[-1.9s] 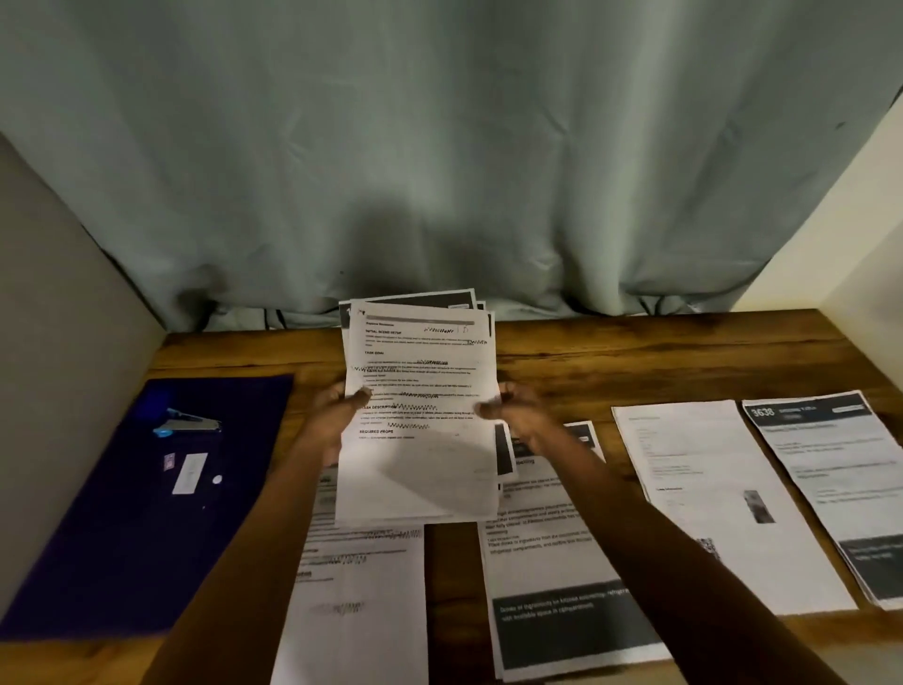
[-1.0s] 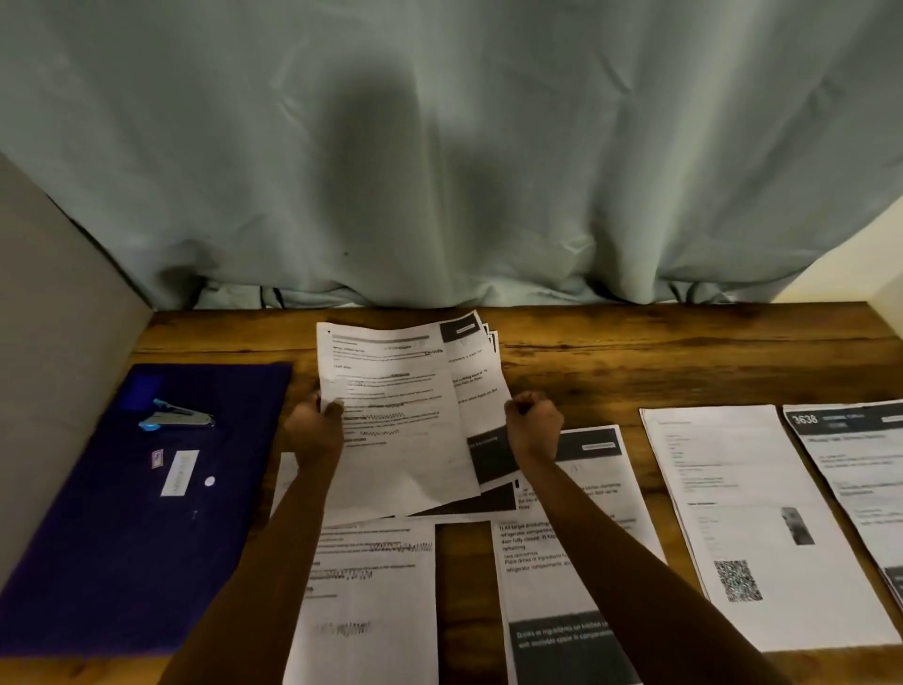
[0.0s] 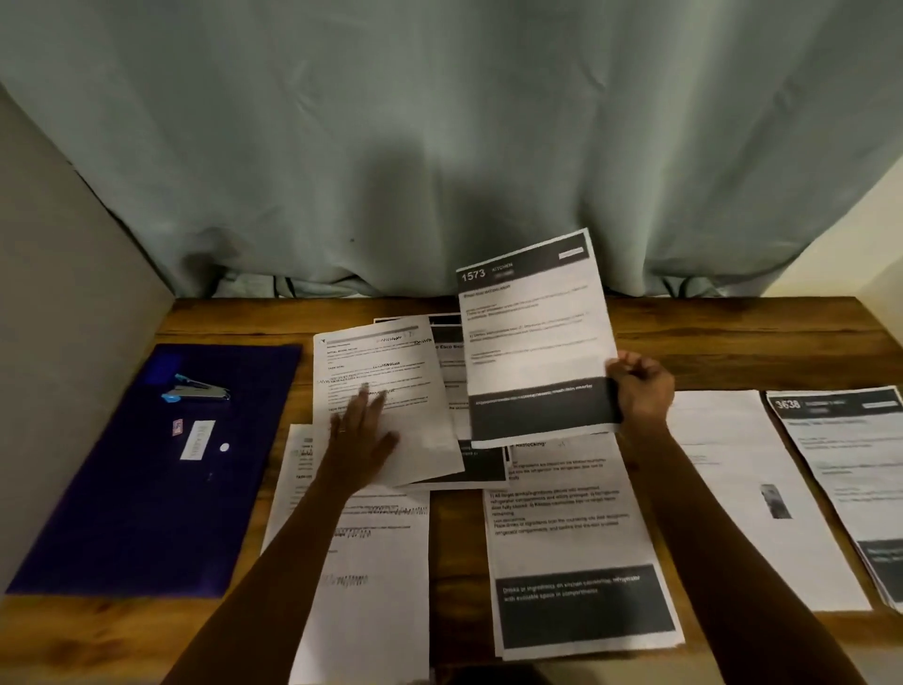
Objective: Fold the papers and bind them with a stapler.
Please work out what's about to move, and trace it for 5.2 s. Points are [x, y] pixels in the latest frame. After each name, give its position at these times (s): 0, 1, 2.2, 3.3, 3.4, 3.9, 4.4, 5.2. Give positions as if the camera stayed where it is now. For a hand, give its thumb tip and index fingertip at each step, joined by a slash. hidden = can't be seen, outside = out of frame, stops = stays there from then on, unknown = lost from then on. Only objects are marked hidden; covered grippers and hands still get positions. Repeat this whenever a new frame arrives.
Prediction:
printed sheet headed 1573: [538, 339] [386, 403] [382, 406] hidden hidden hidden hidden hidden
printed sheet headed MULTI-ROOM: [451, 395] [468, 387] [520, 318] [382, 408] [381, 411] [381, 410] [381, 408] [327, 382]
printed sheet headed 1226: hidden hidden hidden [464, 371] [466, 372] [463, 388] [476, 367] [405, 411]
left hand: [404, 428]/[381, 388] [411, 466]/[393, 424] [409, 471]/[388, 423] [410, 482]/[391, 433] [409, 482]/[390, 435] [409, 482]/[391, 437] [410, 482]/[391, 438] [395, 466]/[369, 416]
right hand: [605, 363]/[610, 358] [476, 413]/[497, 397] [601, 331]/[603, 327] [439, 412]/[444, 401] [446, 411]/[451, 398] [483, 413]/[490, 405] [531, 378]/[530, 387] [471, 413]/[473, 409]

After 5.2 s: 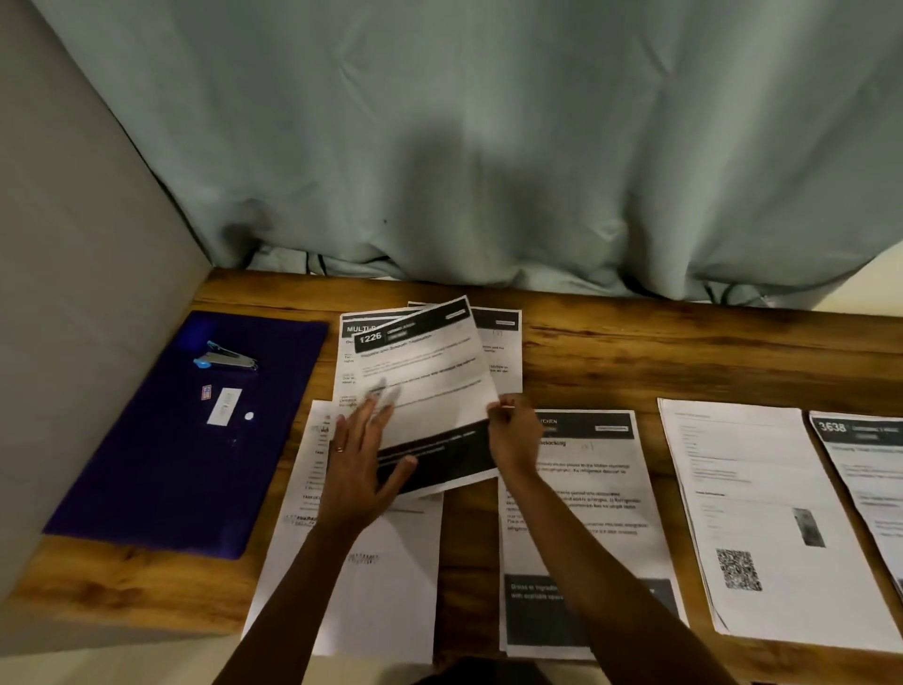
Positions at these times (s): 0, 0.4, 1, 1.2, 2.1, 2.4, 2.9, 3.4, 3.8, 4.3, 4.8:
printed sheet headed 1226: [427, 397] [405, 404] [402, 405] [401, 404] [339, 375] hidden hidden hidden hidden hidden hidden
printed sheet headed 2437: [501, 360] [501, 360] [488, 366] [495, 355] [417, 401] [402, 407] [399, 404] [410, 395] [443, 298] [447, 317] [446, 334]
left hand: [414, 450]/[392, 398] [414, 477]/[400, 429] [406, 474]/[399, 428] [410, 478]/[400, 429] [346, 406]/[316, 404] [359, 415]/[315, 403] [378, 417]/[321, 393] [362, 406]/[351, 402] [383, 322]/[373, 315] [379, 291]/[375, 285] [373, 291]/[381, 302]
right hand: [494, 405]/[495, 401] [496, 408]/[513, 393] [518, 384]/[520, 382] [546, 370]/[549, 365] [487, 401]/[489, 396] [465, 409]/[477, 396] [450, 400]/[464, 395] [468, 394]/[473, 379] [508, 328]/[514, 307] [512, 324]/[514, 302] [512, 319]/[513, 308]

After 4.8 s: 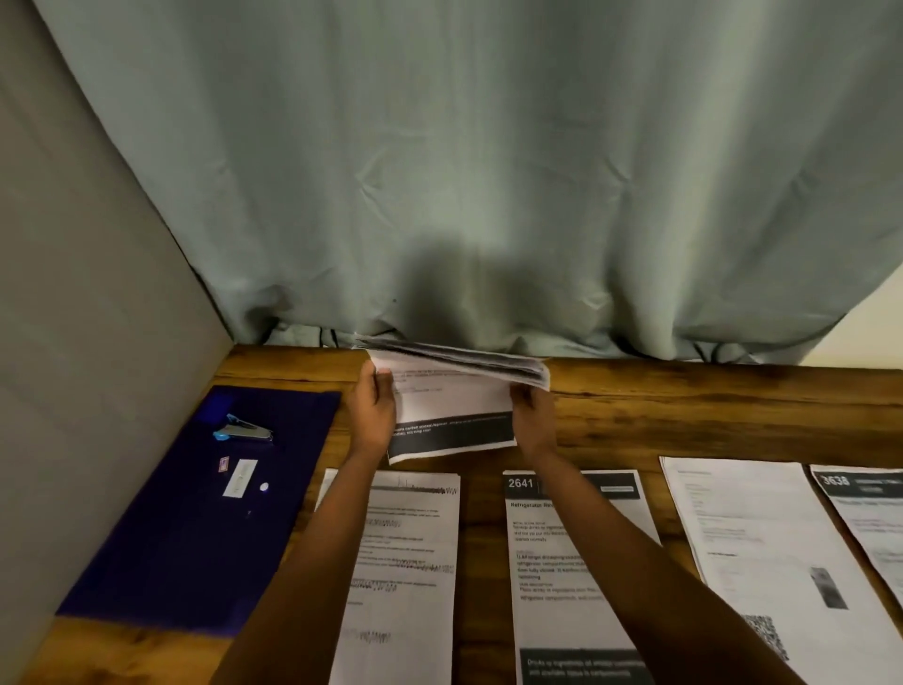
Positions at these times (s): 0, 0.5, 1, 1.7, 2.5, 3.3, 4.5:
printed sheet headed 2437: [451, 403] [434, 437] [432, 487] [433, 503] stops
left hand: [385, 365]/[392, 375] [365, 408]/[373, 409] [378, 434]/[379, 437] [370, 430]/[368, 427] [440, 455]/[429, 419] [441, 460]/[435, 428] [440, 460]/[433, 429]
right hand: [512, 386]/[512, 375] [497, 420]/[496, 413] [492, 472]/[495, 465] [485, 424]/[489, 416] [466, 459]/[464, 451] [480, 435]/[485, 421] [492, 433]/[487, 434]

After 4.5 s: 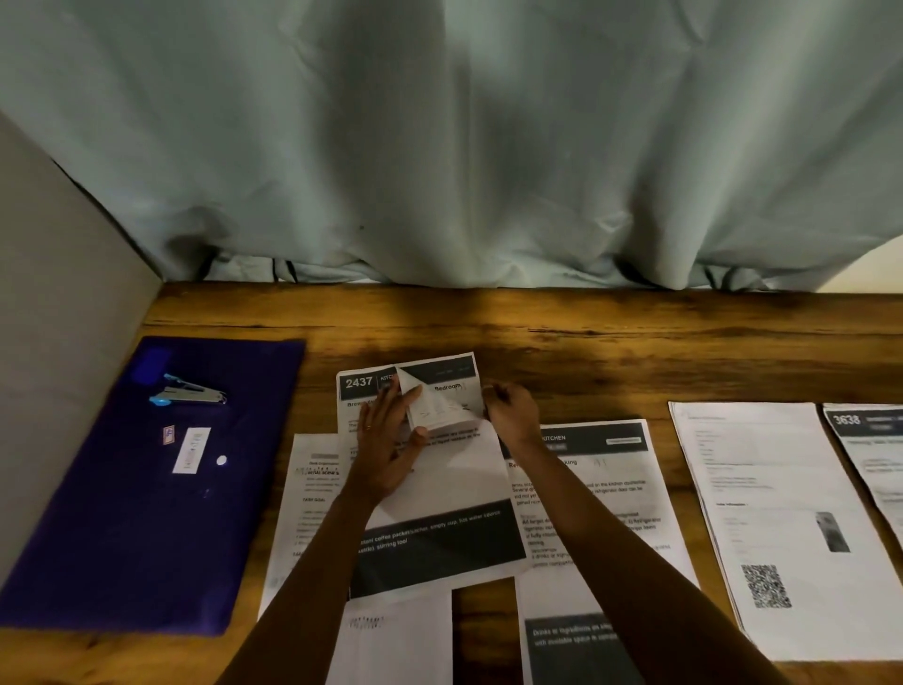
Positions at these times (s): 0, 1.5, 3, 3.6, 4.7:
printed sheet headed 2437: [427, 473] [428, 472] [428, 472] [429, 457] [445, 326]
left hand: [429, 425]/[418, 385] [429, 434]/[416, 387] [430, 430]/[404, 376] [364, 385]/[343, 372] [367, 257]/[375, 250]
right hand: [487, 385]/[480, 385] [483, 389]/[478, 374] [462, 411]/[482, 381] [479, 392]/[476, 378] [511, 276]/[514, 255]

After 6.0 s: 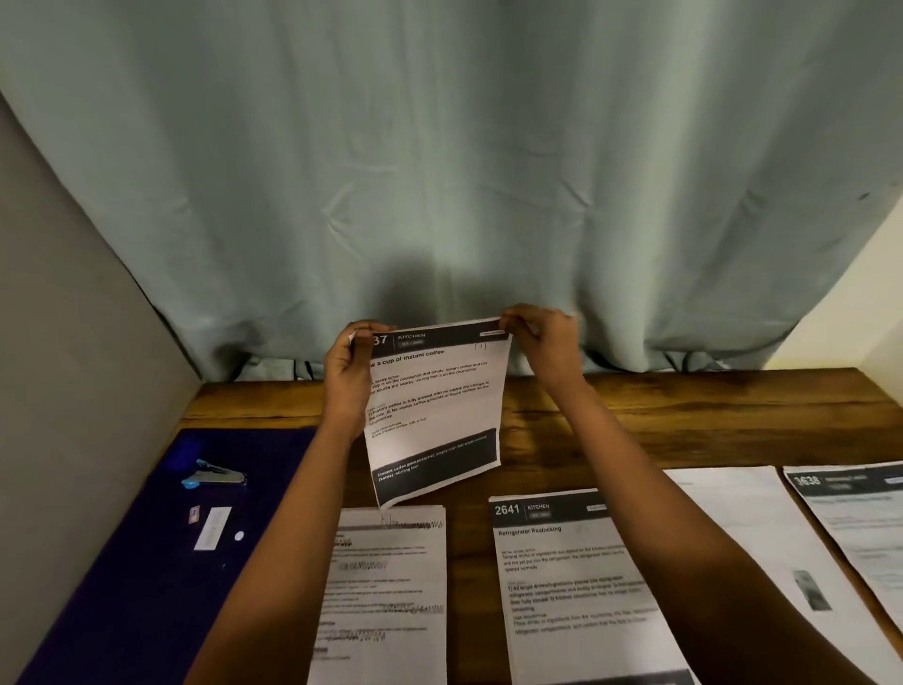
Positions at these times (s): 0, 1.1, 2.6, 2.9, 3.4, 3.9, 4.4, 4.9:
printed sheet headed 2437: [435, 410] [452, 368] [463, 461] [441, 467] stops
stack of white papers with scribbles: [374, 607] [374, 607] [374, 607] [374, 607] [356, 679] [331, 683] [260, 661] [234, 591]
left hand: [372, 327]/[385, 330] [393, 396]/[402, 393] [404, 511]/[394, 509] [364, 543]/[343, 535] [333, 614]/[284, 614] [307, 619]/[270, 615] [260, 576]/[261, 558] [247, 539]/[248, 511]
right hand: [508, 319]/[502, 318] [517, 391]/[509, 389] [524, 472]/[533, 458] [506, 511]/[505, 496] [447, 590]/[443, 602] [414, 606]/[422, 601] [408, 582]/[412, 561] [395, 535]/[408, 502]

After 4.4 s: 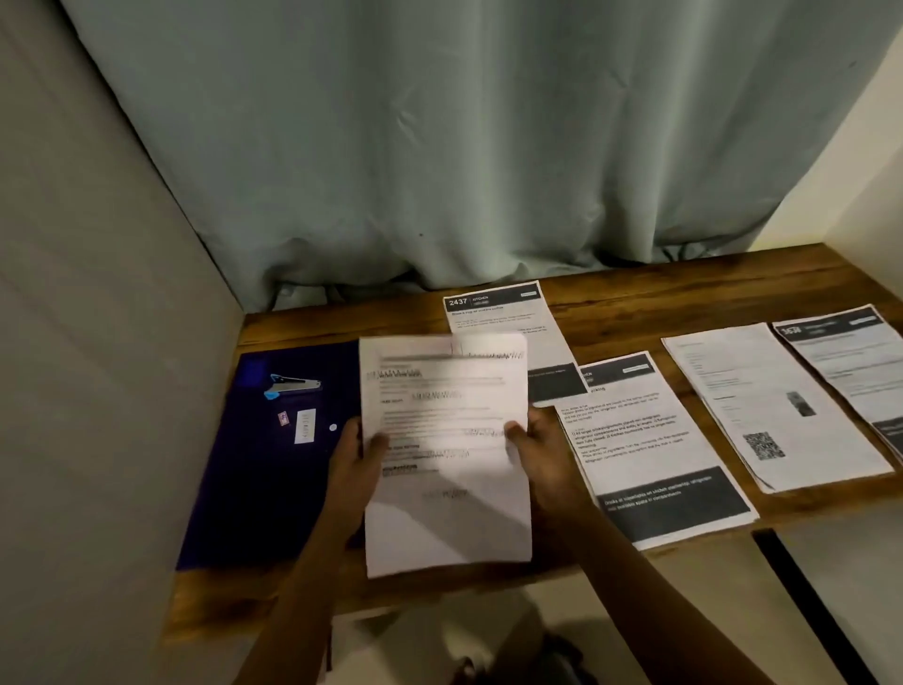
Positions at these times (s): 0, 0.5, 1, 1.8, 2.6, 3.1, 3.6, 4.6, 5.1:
stack of white papers with scribbles: [446, 452] [439, 386] [437, 400] [462, 468] [451, 484] [453, 496] [443, 498] stops
left hand: [385, 434]/[383, 420] [378, 399]/[374, 377] [367, 357]/[368, 343] [384, 356]/[397, 356] [372, 377]/[387, 377] [363, 385]/[377, 385] [360, 407]/[373, 395] [343, 423]/[353, 415] [340, 432]/[342, 422]
right hand: [505, 425]/[502, 413] [500, 381]/[504, 356] [506, 333]/[504, 317] [512, 350]/[516, 338] [478, 348]/[472, 355] [477, 356]/[474, 359] [464, 379]/[461, 382] [391, 408]/[387, 412] [381, 411]/[370, 412]

